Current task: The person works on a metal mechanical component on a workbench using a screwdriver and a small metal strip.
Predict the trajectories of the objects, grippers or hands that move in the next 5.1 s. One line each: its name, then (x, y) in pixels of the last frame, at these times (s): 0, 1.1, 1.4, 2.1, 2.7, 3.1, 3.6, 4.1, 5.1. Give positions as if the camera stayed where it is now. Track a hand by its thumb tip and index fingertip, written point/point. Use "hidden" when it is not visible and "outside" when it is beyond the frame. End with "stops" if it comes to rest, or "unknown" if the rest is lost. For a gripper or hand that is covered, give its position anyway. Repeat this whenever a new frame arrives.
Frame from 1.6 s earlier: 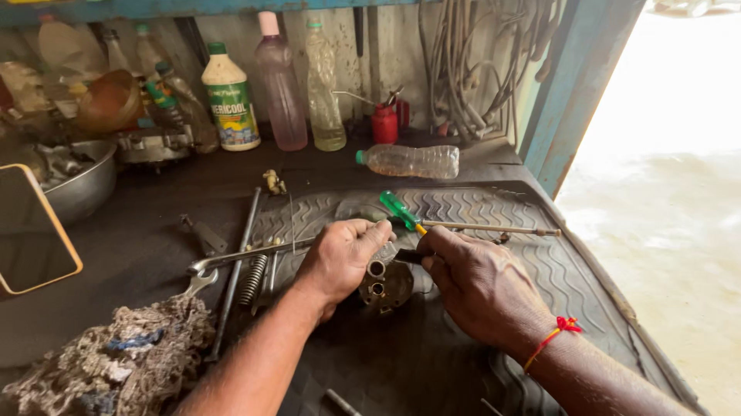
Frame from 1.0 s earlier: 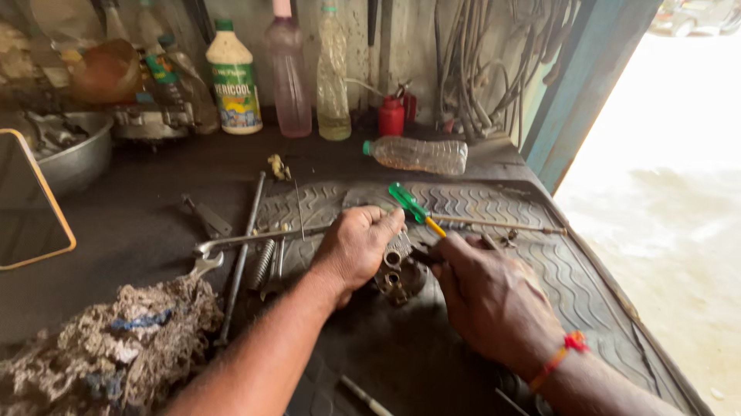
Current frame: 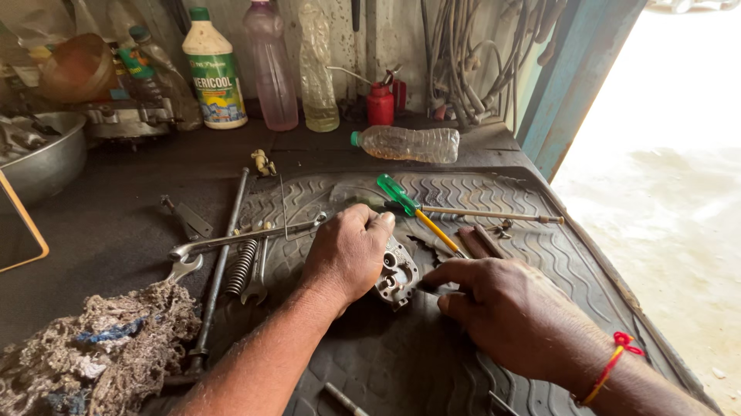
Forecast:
round metal pump housing: (394, 274) (388, 268) (386, 266) (385, 266) (386, 264) (384, 266) (381, 265) stops
flat dark metal strip: (433, 288) (423, 288) (421, 281) (418, 280) (422, 282) (422, 274) (422, 275) (421, 271) (417, 271)
right hand: (455, 307)/(436, 291) (435, 284)/(415, 271) (438, 289)/(418, 282) (440, 291)/(417, 278) (431, 293)/(410, 284) (437, 296)/(419, 281) (435, 291)/(422, 282) (427, 274)/(411, 261) (427, 277)/(416, 267)

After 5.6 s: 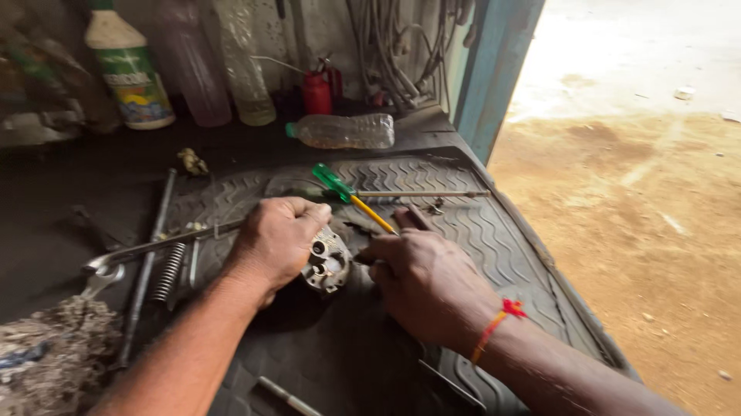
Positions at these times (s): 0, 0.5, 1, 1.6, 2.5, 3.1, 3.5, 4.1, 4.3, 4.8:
flat dark metal strip: (364, 261) (363, 252) (362, 250) (360, 246) (363, 252) stops

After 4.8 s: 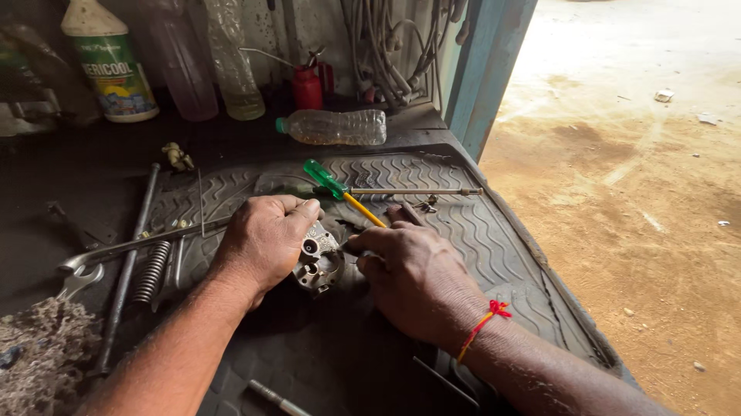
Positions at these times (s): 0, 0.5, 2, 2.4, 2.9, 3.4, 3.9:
flat dark metal strip: (353, 251) (353, 248) (355, 257) (350, 269) (351, 260) stops
left hand: (314, 204)/(321, 223) (317, 203)/(319, 215) (315, 212)/(309, 223) (314, 208)/(297, 218) (313, 210)/(301, 214) (318, 209)/(314, 219) (324, 215)/(316, 225)
right hand: (369, 262)/(354, 246) (359, 257)/(347, 238) (372, 266)/(353, 257) (355, 275)/(341, 270) (366, 277)/(350, 266) (367, 266)/(353, 256) (363, 272)/(347, 259)

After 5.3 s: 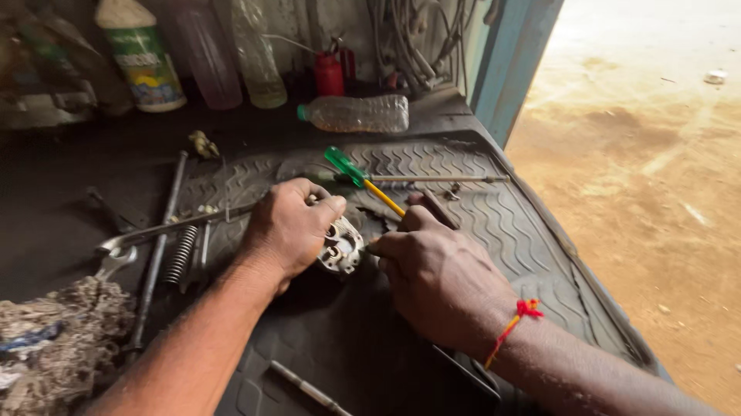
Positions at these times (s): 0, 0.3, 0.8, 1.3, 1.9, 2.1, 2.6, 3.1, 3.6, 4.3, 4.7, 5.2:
round metal pump housing: (339, 245) (341, 246) (339, 248) (342, 246) (350, 251) (352, 249) (353, 244) (362, 243) (360, 242) (353, 243) (352, 241) (343, 252)
flat dark metal strip: (374, 251) (392, 222) (397, 217) (435, 223) (428, 196) (411, 193) (399, 202) (411, 198) (412, 195) (410, 189) (410, 182) (451, 197)
left hand: (338, 204)/(329, 213) (342, 203)/(333, 216) (340, 204)/(330, 215) (343, 205)/(333, 217) (353, 204)/(339, 213) (355, 201)/(340, 207) (354, 200)/(340, 206) (358, 200)/(347, 203) (357, 199)/(343, 199) (355, 198)/(340, 201) (353, 195)/(339, 201) (353, 206)/(331, 215)
right hand: (391, 279)/(374, 270) (397, 231)/(386, 224) (396, 217)/(397, 172) (427, 182)/(411, 178) (394, 220)/(394, 213) (382, 237)/(381, 226) (370, 236)/(371, 226) (382, 237)/(386, 225) (381, 233)/(384, 226) (376, 239)/(384, 237) (380, 235)/(386, 230) (400, 234)/(399, 228)

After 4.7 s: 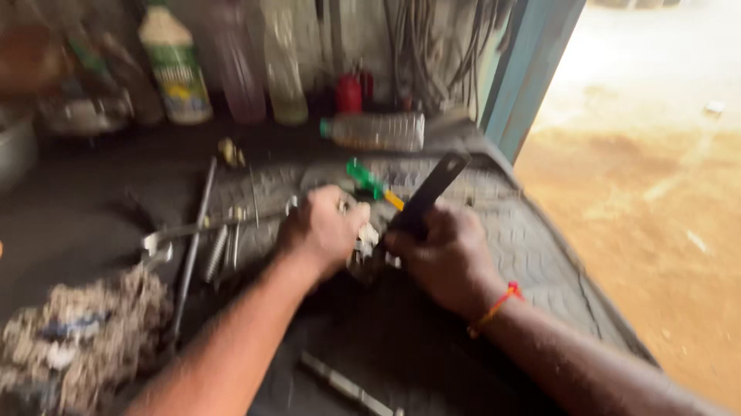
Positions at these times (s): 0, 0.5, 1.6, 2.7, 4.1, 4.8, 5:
flat dark metal strip: (425, 196) (464, 212) (425, 211) (432, 224) (456, 209) (430, 224) (429, 238)
left hand: (370, 207)/(355, 213) (370, 217)/(348, 224) (357, 222)/(341, 219) (352, 225)/(338, 218) (368, 224)/(352, 207) (374, 222)/(377, 200) (375, 215)/(380, 203)
right hand: (395, 245)/(400, 241) (415, 245)/(413, 239) (394, 250)/(399, 242) (395, 259)/(400, 251) (403, 238)/(405, 229) (396, 243)/(395, 234) (393, 250)/(393, 240)

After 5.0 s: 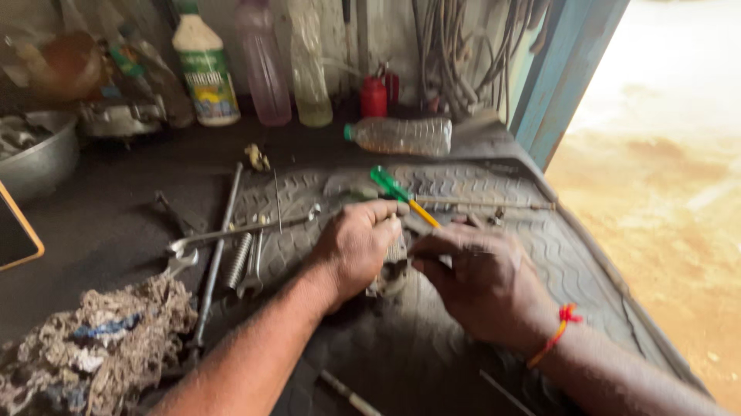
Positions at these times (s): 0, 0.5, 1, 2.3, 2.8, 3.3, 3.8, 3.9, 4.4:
flat dark metal strip: (454, 250) (451, 258) (468, 234) (459, 267) (469, 265) (464, 280) (469, 260) (466, 271) (450, 268)
right hand: (416, 260)/(416, 250) (419, 263)/(421, 253) (430, 258)/(433, 251) (427, 267)/(427, 260) (428, 269)/(433, 261) (423, 277)/(423, 270) (428, 265)/(432, 256) (427, 274)/(428, 266) (427, 267)/(430, 263)

